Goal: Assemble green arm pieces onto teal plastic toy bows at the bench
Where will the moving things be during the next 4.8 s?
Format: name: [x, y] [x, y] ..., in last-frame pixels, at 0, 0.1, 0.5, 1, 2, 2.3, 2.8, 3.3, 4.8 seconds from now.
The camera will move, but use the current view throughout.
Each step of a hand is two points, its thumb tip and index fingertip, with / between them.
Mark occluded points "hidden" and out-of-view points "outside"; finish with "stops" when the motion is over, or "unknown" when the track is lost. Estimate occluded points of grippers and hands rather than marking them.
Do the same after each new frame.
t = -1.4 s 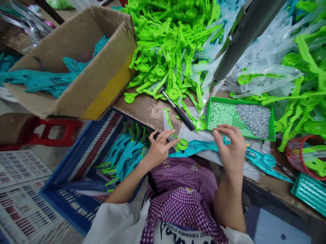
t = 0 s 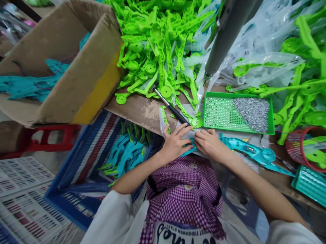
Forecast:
teal plastic toy bow: [227, 143] [227, 143] [227, 145] [222, 147] [222, 147] [223, 147] [223, 146] [222, 147] [223, 149]
green arm piece with translucent blade: [167, 124] [167, 123] [167, 125] [169, 130] stops
left hand: [193, 145]/[191, 144] [193, 145]/[190, 145] [188, 148]/[187, 141] [167, 135]/[169, 132] [150, 120]/[148, 114] [151, 107]/[148, 100] [164, 146]/[175, 144] [167, 148]/[179, 143] [171, 143]/[174, 148]
right hand: [194, 142]/[196, 145] [195, 142]/[197, 145] [196, 142]/[198, 146] [182, 150]/[180, 146] [187, 153]/[186, 143] [188, 152]/[185, 143] [188, 151]/[186, 143] [189, 152]/[185, 142] [200, 151]/[197, 143]

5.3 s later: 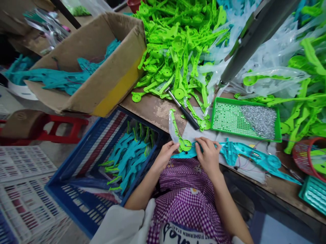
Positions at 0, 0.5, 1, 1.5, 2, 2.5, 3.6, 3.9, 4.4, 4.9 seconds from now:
teal plastic toy bow: [229, 151] [229, 152] [230, 151] [230, 151] [229, 149] [228, 150] [211, 141] [210, 139] stops
green arm piece with translucent blade: [177, 132] [177, 133] [176, 133] [177, 132] [177, 132] [175, 132] [165, 120] [172, 119] stops
left hand: [180, 143]/[181, 145] [181, 144]/[181, 144] [181, 144]/[183, 142] [182, 144]/[182, 141] [181, 144]/[182, 141] [180, 145]/[180, 141] [168, 131]/[160, 123] [168, 139]/[160, 131] outside [276, 130]/[280, 123]
right hand: [197, 144]/[195, 140] [196, 144]/[195, 140] [201, 146]/[199, 140] [194, 150]/[193, 147] [211, 156]/[210, 150] [261, 172]/[266, 167] [258, 156]/[253, 154] [298, 154]/[301, 146] [274, 161]/[269, 154] outside

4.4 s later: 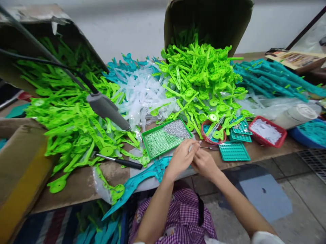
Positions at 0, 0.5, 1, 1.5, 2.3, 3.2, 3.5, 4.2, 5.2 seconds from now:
teal plastic toy bow: [160, 169] [160, 169] [157, 167] [158, 171] [153, 173] [151, 172] [151, 175] [149, 178] [153, 173]
green arm piece with round hub: hidden hidden hidden [226, 120] [195, 148] [191, 151] [190, 148] [188, 153] [192, 151]
left hand: [201, 147]/[203, 146] [170, 144]/[172, 137] [178, 169]/[183, 164] [189, 164]/[192, 160] [175, 163]/[178, 162] [184, 161]/[189, 157] [193, 159]/[197, 157] [204, 165]/[207, 159] [196, 169]/[196, 168]
right hand: [191, 158]/[188, 155] [218, 139]/[212, 135] [218, 103]/[223, 102] [228, 123]/[226, 128] [192, 157]/[189, 155] [192, 166]/[193, 174] [215, 150]/[217, 159] [202, 161]/[205, 165] [197, 168]/[197, 169]

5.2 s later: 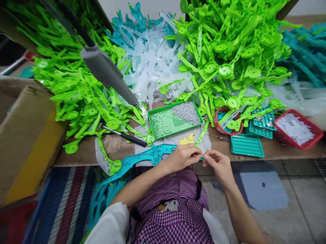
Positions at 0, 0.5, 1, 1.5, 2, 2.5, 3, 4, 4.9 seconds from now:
green arm piece with round hub: [201, 138] [200, 140] [200, 139] [198, 143] stops
left hand: [202, 157]/[202, 156] [195, 134]/[195, 135] [199, 147]/[201, 131] [200, 144]/[203, 131] [201, 145]/[202, 134] [200, 145]/[202, 135] [200, 145]/[201, 138] [197, 148]/[199, 146] [192, 148]/[200, 137]
right hand: [203, 156]/[203, 157] [204, 139]/[204, 140] [209, 134]/[208, 134] [205, 136]/[204, 137] [206, 135]/[206, 137] [205, 134]/[204, 134] stops

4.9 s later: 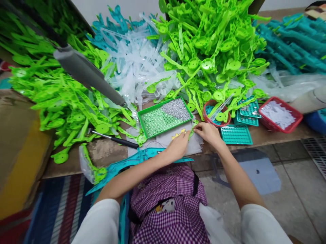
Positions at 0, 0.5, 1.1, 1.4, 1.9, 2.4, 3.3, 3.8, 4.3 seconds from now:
green arm piece with round hub: [190, 137] [190, 136] [190, 135] [190, 137] [188, 140] [186, 141] [191, 134] [189, 134] [185, 142]
left hand: [184, 143]/[191, 133] [188, 147]/[194, 141] [188, 140]/[191, 136] [186, 139]/[188, 136] [181, 143]/[189, 137] [184, 135]/[190, 134] [192, 141]/[194, 141] [192, 144]/[194, 144] [187, 137]/[191, 135]
right hand: [195, 130]/[194, 130] [195, 130]/[194, 130] [195, 130]/[194, 130] [195, 130]/[194, 130] [194, 130]/[195, 130] [195, 131]/[194, 130] [196, 138]/[199, 137] [194, 142]/[194, 143] [186, 135]/[191, 135]

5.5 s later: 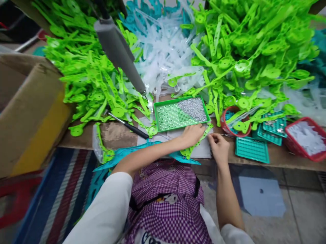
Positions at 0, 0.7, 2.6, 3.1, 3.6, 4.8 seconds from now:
left hand: [204, 132]/[203, 133] [205, 135]/[205, 133] [205, 138]/[205, 140] unknown

